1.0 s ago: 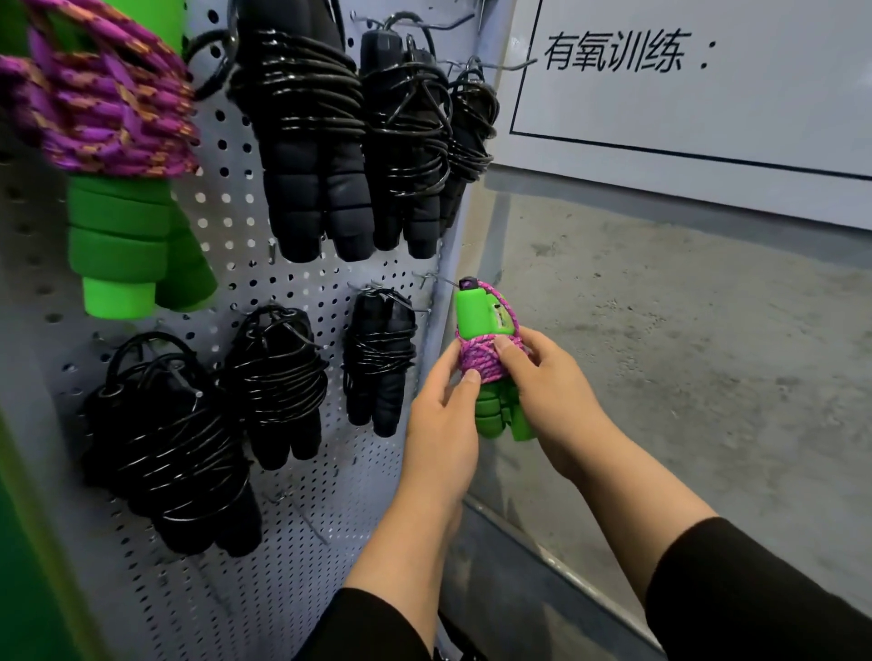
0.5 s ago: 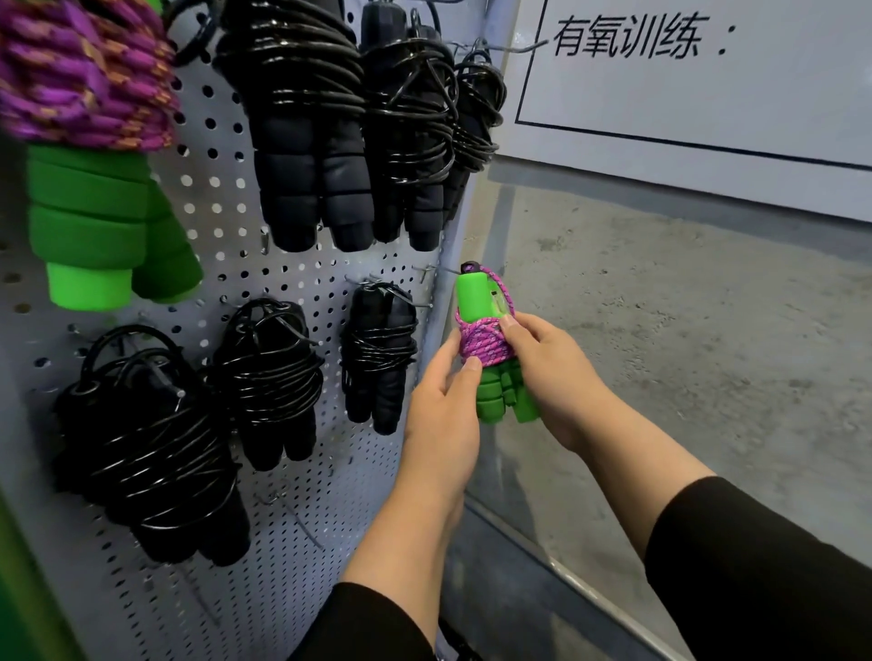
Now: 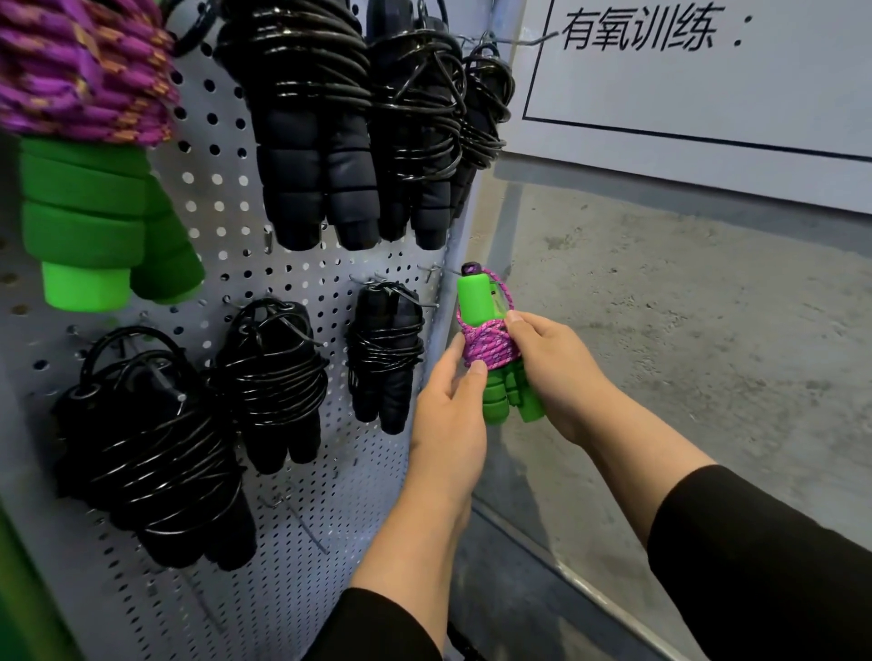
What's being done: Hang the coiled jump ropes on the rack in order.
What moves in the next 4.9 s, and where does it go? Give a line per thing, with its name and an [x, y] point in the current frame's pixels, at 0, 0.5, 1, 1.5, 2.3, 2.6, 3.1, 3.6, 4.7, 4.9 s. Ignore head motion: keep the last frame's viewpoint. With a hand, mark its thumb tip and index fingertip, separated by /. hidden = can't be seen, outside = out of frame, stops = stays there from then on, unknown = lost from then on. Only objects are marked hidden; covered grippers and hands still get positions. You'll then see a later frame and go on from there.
green jump rope with pink cord: [490, 343] [459, 346] stops
black jump rope with wide loop: hidden hidden outside outside outside outside outside outside [226, 646] [214, 637]
left hand: [477, 361]/[469, 322] [461, 374]/[462, 334] [485, 501]/[496, 515] outside outside outside outside/[389, 639] outside outside/[206, 630] outside/[217, 646]
right hand: [508, 314]/[483, 334] [471, 320]/[458, 320] [523, 543]/[519, 536] outside outside outside [419, 654]/[431, 583] outside/[331, 592] [258, 640]/[280, 557] [249, 638]/[268, 558]

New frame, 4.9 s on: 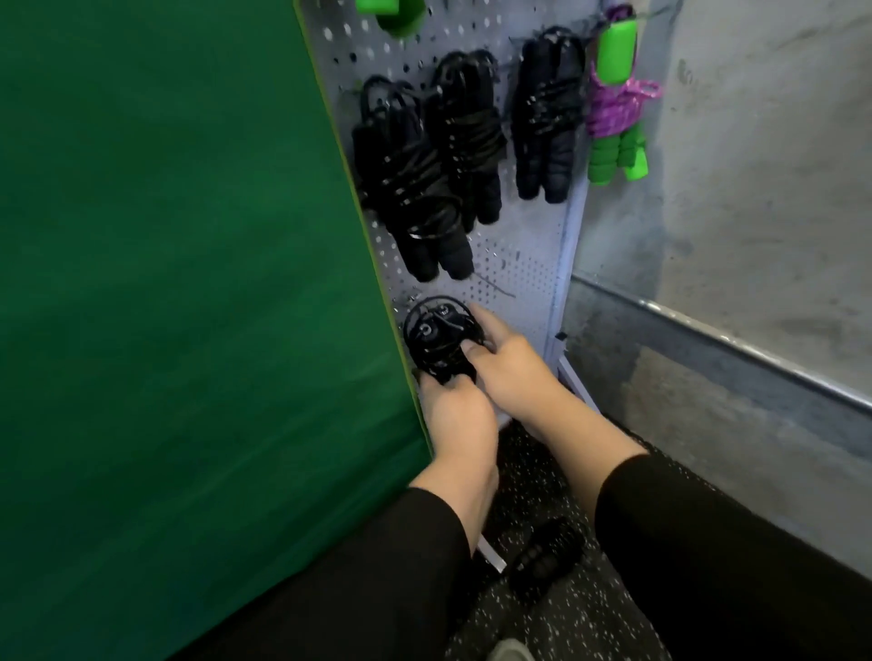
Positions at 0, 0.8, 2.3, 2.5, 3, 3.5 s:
black jump rope with small loop: [545, 557] [545, 557] [562, 321] [549, 319] [522, 328] [500, 317]
left hand: [459, 373]/[445, 359] [545, 491]/[544, 505] [553, 320]/[547, 301] [543, 317]/[532, 298] [516, 328]/[509, 314] [502, 337]/[473, 308]
right hand: [468, 344]/[468, 302] [599, 542]/[607, 547] [573, 326]/[574, 296] [562, 326]/[558, 294] [535, 330]/[531, 304] [513, 321]/[503, 296]

